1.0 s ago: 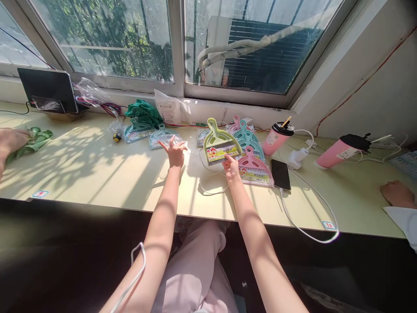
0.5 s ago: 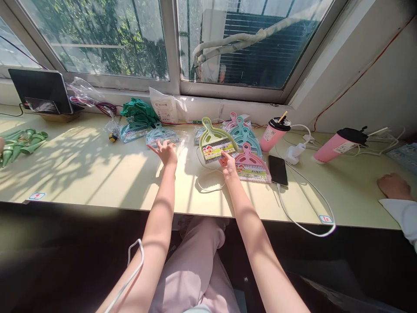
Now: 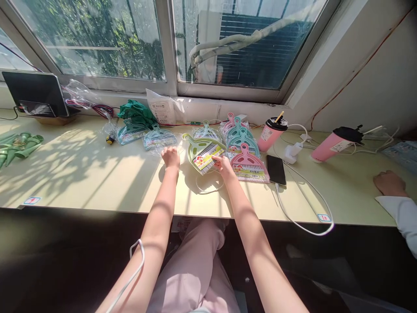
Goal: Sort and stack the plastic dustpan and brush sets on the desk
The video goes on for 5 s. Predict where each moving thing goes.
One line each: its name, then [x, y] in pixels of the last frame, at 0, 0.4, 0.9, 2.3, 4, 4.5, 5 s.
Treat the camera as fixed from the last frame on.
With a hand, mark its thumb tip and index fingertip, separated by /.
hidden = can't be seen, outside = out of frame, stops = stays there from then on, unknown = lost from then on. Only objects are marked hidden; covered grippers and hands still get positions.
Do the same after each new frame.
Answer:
green dustpan and brush set: [204, 155] [204, 159] [202, 160] [206, 146] [201, 149] [213, 143] [214, 143]
clear plastic bag: [163, 151] [163, 153] [162, 154] [198, 133] [202, 144] [213, 141] [214, 141]
left hand: [174, 151]/[177, 152] [176, 153]/[179, 154] [174, 152]/[177, 152] [180, 137]/[197, 138] unknown
right hand: [210, 156]/[215, 156] [209, 159]/[215, 157] [207, 158]/[214, 158] [210, 153]/[215, 152] [208, 152]/[211, 153] [217, 152]/[222, 153] [217, 152]/[222, 152]

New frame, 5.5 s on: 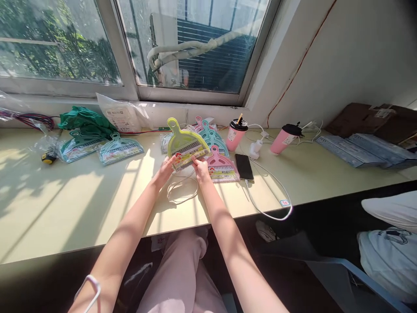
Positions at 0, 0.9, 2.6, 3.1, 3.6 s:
green dustpan and brush set: [186, 146] [181, 151] [162, 159] [171, 163] [175, 154]
clear plastic bag: [186, 144] [181, 149] [163, 158] [171, 165] [175, 156]
left hand: [177, 157]/[182, 154] [180, 165]/[179, 160] [155, 169]/[152, 165] [164, 176]/[163, 166] [165, 174]/[169, 159]
right hand: [189, 156]/[194, 155] [186, 159]/[189, 157] [177, 161]/[178, 160] [179, 162]/[182, 162] [186, 156]/[189, 158]

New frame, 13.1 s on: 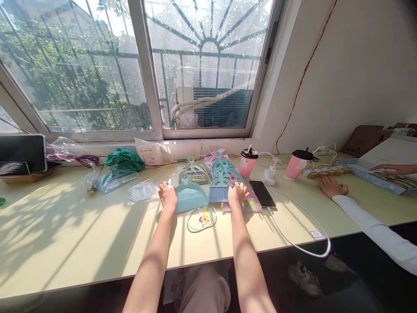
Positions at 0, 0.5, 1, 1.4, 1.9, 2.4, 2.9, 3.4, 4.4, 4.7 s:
teal dustpan: [189, 197] [185, 179] [195, 181] [203, 181] [206, 182] [203, 182] [205, 185] [201, 185] [192, 177] [206, 180]
teal hand brush: [222, 186] [215, 181] [201, 179] [204, 180] [207, 180] [204, 179] [206, 182] [202, 180] [193, 179] [206, 181]
yellow printed label card: [204, 217] [204, 217] [204, 217] [204, 217] [204, 217] [204, 217] [204, 217] [204, 217] [202, 196] [212, 191]
left hand: [176, 189]/[177, 189] [171, 181]/[174, 180] unknown
right hand: [231, 184]/[231, 184] [222, 176]/[223, 174] [210, 178]/[213, 177] [212, 180]/[215, 178] [210, 181]/[211, 176] [207, 181]/[209, 178] [208, 175]/[208, 177] unknown

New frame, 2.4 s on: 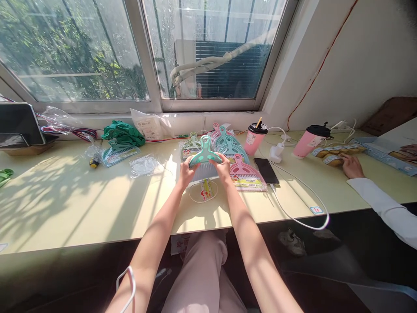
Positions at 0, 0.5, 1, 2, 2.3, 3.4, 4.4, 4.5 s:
teal dustpan: [205, 159] [207, 163] [203, 162] [193, 155] [207, 157] [206, 157] [204, 156] [210, 155]
teal hand brush: [205, 156] [208, 159] [203, 157] [194, 156] [208, 158] [207, 159] [204, 157] [210, 156]
yellow printed label card: [207, 190] [207, 190] [207, 190] [204, 173] [214, 168] [214, 168] [206, 167] [211, 165]
left hand: [202, 163]/[199, 159] [204, 165]/[203, 160] [201, 164]/[199, 159] [189, 156]/[184, 155] [205, 166]/[202, 158] [206, 170]/[199, 159] [199, 166]/[198, 154] unknown

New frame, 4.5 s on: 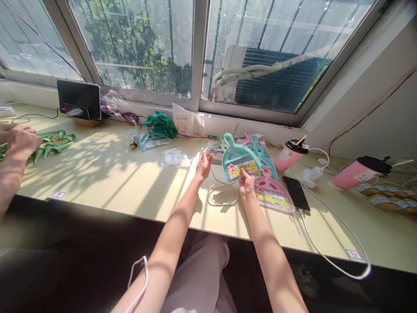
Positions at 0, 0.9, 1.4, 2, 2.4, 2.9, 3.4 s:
teal dustpan: [239, 159] [231, 162] [222, 164] [222, 169] [223, 168] [232, 161] [234, 160]
teal hand brush: [239, 160] [232, 162] [223, 164] [223, 169] [224, 168] [232, 161] [234, 160]
yellow printed label card: [242, 170] [238, 170] [232, 173] [230, 176] [231, 174] [241, 169] [241, 169]
clear plastic bag: [175, 157] [189, 156] [185, 157] [188, 148] [202, 143] [207, 143] [209, 141]
right hand: [241, 165]/[244, 166] [235, 168]/[241, 168] [229, 170]/[235, 168] [228, 173]/[234, 170] [228, 171]/[235, 170] [236, 166]/[239, 167] [238, 166]/[241, 166]

